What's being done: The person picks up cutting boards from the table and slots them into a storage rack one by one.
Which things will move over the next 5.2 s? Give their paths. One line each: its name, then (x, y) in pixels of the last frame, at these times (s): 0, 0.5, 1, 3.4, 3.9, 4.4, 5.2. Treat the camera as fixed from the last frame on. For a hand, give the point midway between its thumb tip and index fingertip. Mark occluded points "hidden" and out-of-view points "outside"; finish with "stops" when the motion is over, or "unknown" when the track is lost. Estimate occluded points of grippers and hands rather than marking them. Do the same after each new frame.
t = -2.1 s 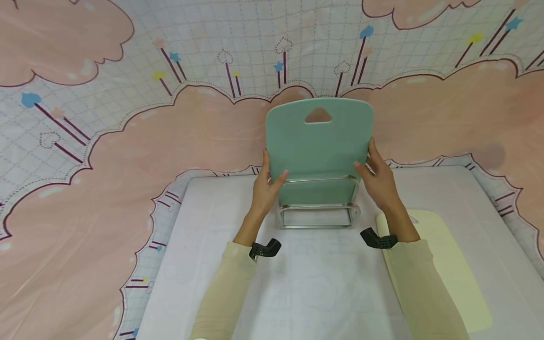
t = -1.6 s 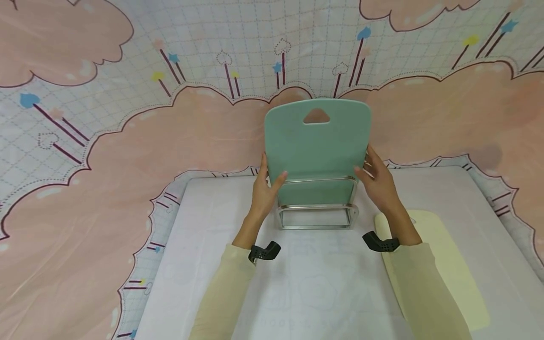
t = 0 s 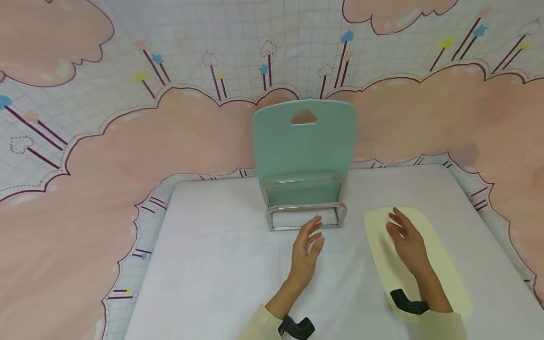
small pale yellow cutting board: (416, 263) (416, 263) (416, 263) (407, 263) (409, 255) (408, 247) (401, 229)
left hand: (316, 226) (338, 239) (351, 247) (367, 245) (368, 239) (369, 233) (365, 215)
right hand: (386, 216) (418, 238) (432, 240) unknown

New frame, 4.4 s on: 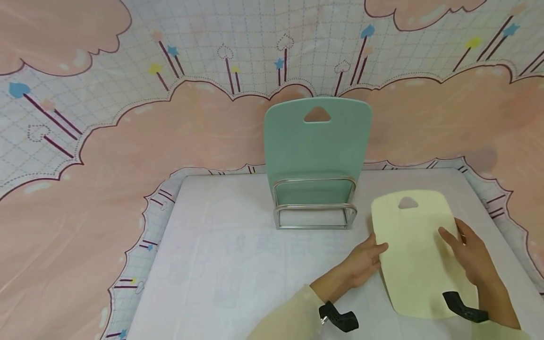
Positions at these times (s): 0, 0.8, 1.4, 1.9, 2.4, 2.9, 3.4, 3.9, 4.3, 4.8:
small pale yellow cutting board: (422, 253) (415, 234) (412, 221) (412, 213) (416, 208) (421, 206) (423, 203) (423, 203) (424, 202) (429, 197)
left hand: (380, 236) (376, 217) (369, 208) (368, 202) (370, 199) (373, 198) stops
right hand: (441, 224) (440, 207) unknown

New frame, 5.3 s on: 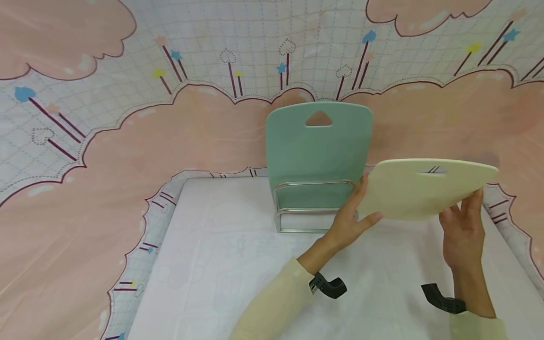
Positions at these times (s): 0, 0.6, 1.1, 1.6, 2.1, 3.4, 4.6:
small pale yellow cutting board: (421, 191) (401, 190) (392, 191) (377, 189) (359, 188) (324, 194) (319, 198)
left hand: (367, 194) (350, 195) (342, 197) (330, 197) (315, 195) (283, 199) (280, 202)
right hand: (449, 195) (431, 193) (420, 192) (406, 191) (386, 191) (358, 198) (353, 201)

